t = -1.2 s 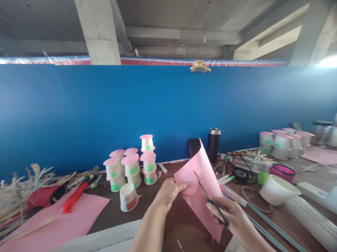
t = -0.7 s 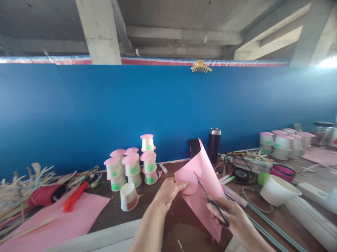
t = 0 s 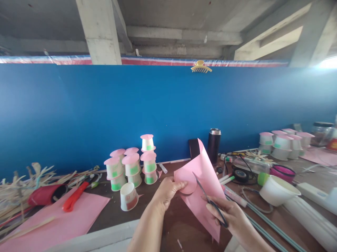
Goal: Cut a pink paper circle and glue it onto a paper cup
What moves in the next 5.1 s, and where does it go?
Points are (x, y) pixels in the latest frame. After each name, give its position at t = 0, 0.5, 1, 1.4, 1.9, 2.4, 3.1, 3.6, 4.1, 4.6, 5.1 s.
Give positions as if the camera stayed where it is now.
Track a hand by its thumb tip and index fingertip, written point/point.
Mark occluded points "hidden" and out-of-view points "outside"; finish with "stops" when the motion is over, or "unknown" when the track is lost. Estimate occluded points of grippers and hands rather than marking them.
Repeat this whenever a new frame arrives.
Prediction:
pink paper sheet: (204, 188) (205, 188) (203, 188) (205, 189) (205, 189) (206, 189) (212, 187) (219, 186) (218, 186) (222, 188) (221, 189)
right hand: (207, 204)/(200, 200) (207, 204)/(201, 199) (205, 205)/(200, 198) (206, 204)/(200, 197) (207, 203)/(200, 194) (206, 204)/(200, 195) (206, 205)/(200, 198) (206, 206)/(201, 203) (205, 205)/(204, 210) (206, 204)/(202, 204) (206, 204)/(207, 211)

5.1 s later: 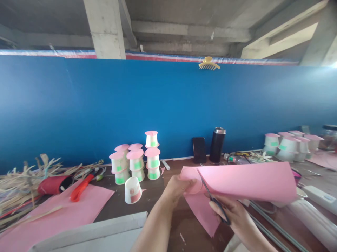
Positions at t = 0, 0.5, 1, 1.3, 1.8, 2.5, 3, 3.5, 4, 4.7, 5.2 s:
pink paper sheet: (226, 187) (225, 187) (226, 190) (226, 190) (226, 190) (226, 191) (225, 192) (222, 193) (219, 193) stops
right hand: (210, 201)/(210, 208) (209, 202)/(207, 204) (209, 201)/(207, 204) (209, 202)/(209, 208) (209, 202)/(202, 198) (209, 201)/(205, 204) (209, 202)/(205, 204) (208, 203)/(202, 198) stops

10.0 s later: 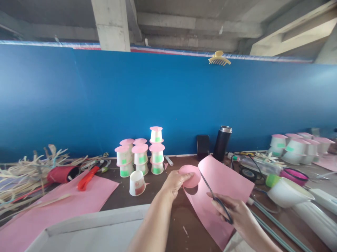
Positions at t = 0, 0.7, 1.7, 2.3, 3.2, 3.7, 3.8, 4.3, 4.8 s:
left hand: (194, 173)/(192, 173) (199, 175)/(195, 176) stops

